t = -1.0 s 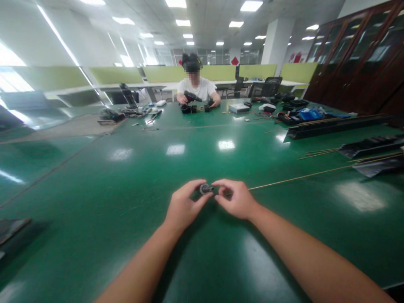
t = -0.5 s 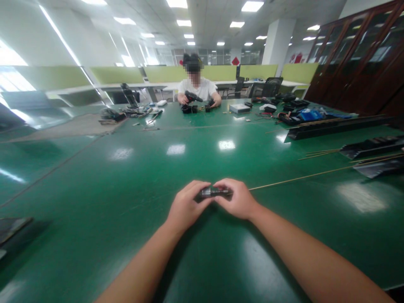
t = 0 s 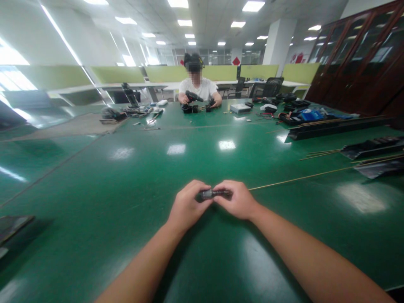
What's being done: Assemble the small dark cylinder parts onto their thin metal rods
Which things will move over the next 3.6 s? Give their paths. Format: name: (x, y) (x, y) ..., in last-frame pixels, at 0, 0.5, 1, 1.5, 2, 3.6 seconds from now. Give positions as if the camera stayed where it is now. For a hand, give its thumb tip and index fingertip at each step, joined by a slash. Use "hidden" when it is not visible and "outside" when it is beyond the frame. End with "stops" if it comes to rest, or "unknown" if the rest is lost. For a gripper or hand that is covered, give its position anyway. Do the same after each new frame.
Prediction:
small dark cylinder part: (208, 194) (207, 196) (207, 197) (206, 196) (205, 195) (197, 187)
left hand: (212, 197)/(210, 191) (213, 199)/(210, 194) (213, 199)/(210, 194) (212, 198)/(210, 194) (212, 197)/(210, 193) (204, 190)/(197, 183)
right hand: (216, 198)/(212, 194) (216, 198)/(213, 196) (217, 198)/(213, 196) (216, 198)/(214, 196) (217, 197)/(215, 195) (223, 186)/(223, 186)

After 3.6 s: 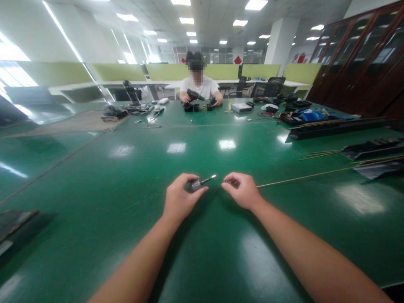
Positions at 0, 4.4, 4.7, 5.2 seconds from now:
small dark cylinder part: hidden hidden (206, 187) (215, 191)
thin brass-colored rod: (304, 177) (313, 177) (310, 177) (303, 177)
right hand: (224, 184)/(224, 184) (219, 188)/(221, 191) (234, 169)/(230, 187) (223, 183)/(229, 195)

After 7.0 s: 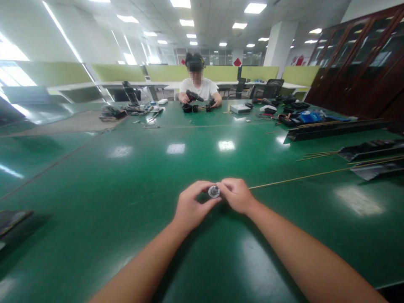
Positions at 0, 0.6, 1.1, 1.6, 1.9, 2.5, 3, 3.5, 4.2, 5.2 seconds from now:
small dark cylinder part: (214, 191) (213, 195) (204, 189) (207, 191) (207, 192) (207, 193) (207, 193) (208, 193) (207, 191) (204, 189)
left hand: (219, 198)/(216, 189) (216, 197)/(215, 189) (208, 193)/(209, 185) (210, 194)/(211, 187) (211, 195)/(211, 189) (211, 195)/(212, 189) (212, 195)/(212, 189) (211, 195)/(212, 189) (210, 194)/(212, 188) (208, 192)/(209, 185)
right hand: (217, 184)/(226, 197) (218, 183)/(225, 197) (227, 190)/(218, 178) (217, 195)/(214, 189) (217, 195)/(213, 191) (217, 196)/(214, 193) (216, 196)/(214, 193) (216, 195)/(215, 193) (216, 194)/(216, 192) (218, 191)/(218, 189)

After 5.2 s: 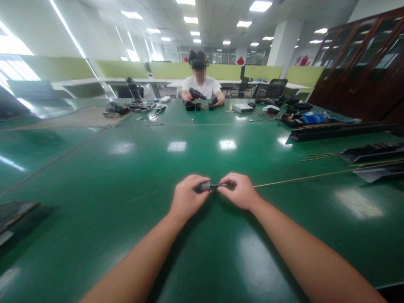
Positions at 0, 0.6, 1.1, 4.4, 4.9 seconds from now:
thin brass-colored rod: (303, 178) (305, 178) (305, 178) (311, 178) (312, 178)

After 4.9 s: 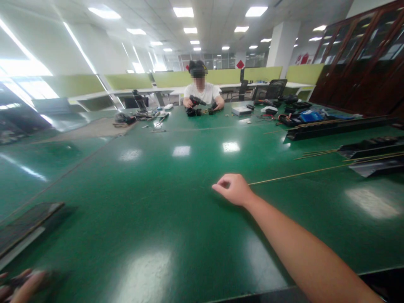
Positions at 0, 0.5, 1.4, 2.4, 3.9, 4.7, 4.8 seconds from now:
small dark cylinder part: hidden (108, 220) (196, 180) (204, 184) (205, 182) (207, 189) (207, 189)
thin brass-colored rod: (299, 174) (300, 175) (286, 173) (282, 171) stops
right hand: (213, 186)/(218, 189) (213, 186)/(217, 190) (214, 189)/(214, 185) (214, 190)/(212, 183) (215, 191)/(212, 182) (215, 192)/(211, 186) (215, 193)/(211, 186)

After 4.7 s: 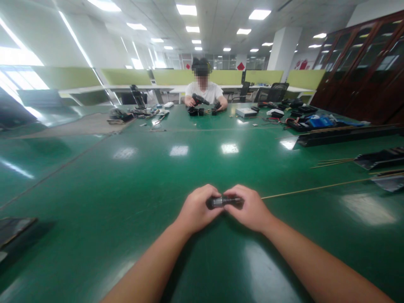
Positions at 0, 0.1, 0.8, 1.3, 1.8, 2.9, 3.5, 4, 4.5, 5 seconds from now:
small dark cylinder part: (218, 202) (218, 202) (218, 204) (219, 204) (217, 204) (215, 201) (214, 199) (213, 198) (212, 198) (210, 195)
left hand: (222, 207)/(219, 200) (222, 207)/(220, 201) (222, 207)/(221, 202) (221, 207)/(220, 201) (221, 207)/(219, 201) (219, 204)/(218, 198) (218, 202)/(216, 196) (217, 201)/(215, 196) (217, 201)/(215, 195) (216, 199)/(215, 192)
right hand: (229, 206)/(224, 198) (228, 207)/(224, 199) (228, 207)/(225, 203) (227, 207)/(225, 205) (228, 206)/(226, 205) (229, 202)/(227, 200) (230, 201)/(229, 200) (231, 199)/(230, 199) (232, 199)/(231, 199) (233, 197)/(233, 196)

